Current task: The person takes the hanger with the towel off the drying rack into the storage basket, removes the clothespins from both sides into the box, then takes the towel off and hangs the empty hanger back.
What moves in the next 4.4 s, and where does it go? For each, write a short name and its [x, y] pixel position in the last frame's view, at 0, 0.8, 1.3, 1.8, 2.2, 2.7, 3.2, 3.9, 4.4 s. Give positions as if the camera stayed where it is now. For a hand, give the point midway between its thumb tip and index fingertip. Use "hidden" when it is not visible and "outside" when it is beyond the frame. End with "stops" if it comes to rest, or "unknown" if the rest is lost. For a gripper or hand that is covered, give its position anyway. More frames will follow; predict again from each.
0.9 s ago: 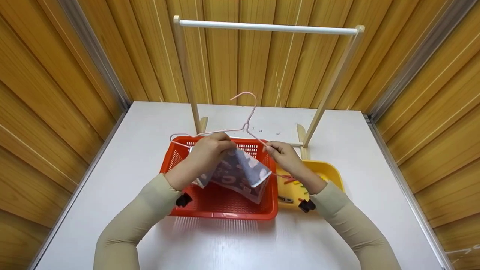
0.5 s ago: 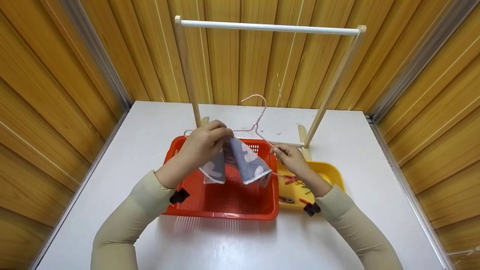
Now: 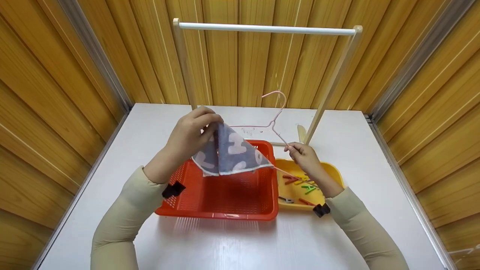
gray and pink patterned towel: [227, 152] [218, 162] [214, 170] [218, 173] [222, 177] [223, 183] stops
pink wire hanger: [267, 135] [280, 128] [282, 127] [284, 127] [284, 127] [282, 126] [286, 123] [305, 100] [321, 79]
left hand: [223, 125] [221, 131] [218, 144] [219, 150] [226, 163] [227, 183] [229, 188] [242, 163] [229, 170]
right hand: [290, 152] [303, 146] [307, 145] [309, 144] [309, 144] [309, 142] [313, 140] [329, 123] [341, 104]

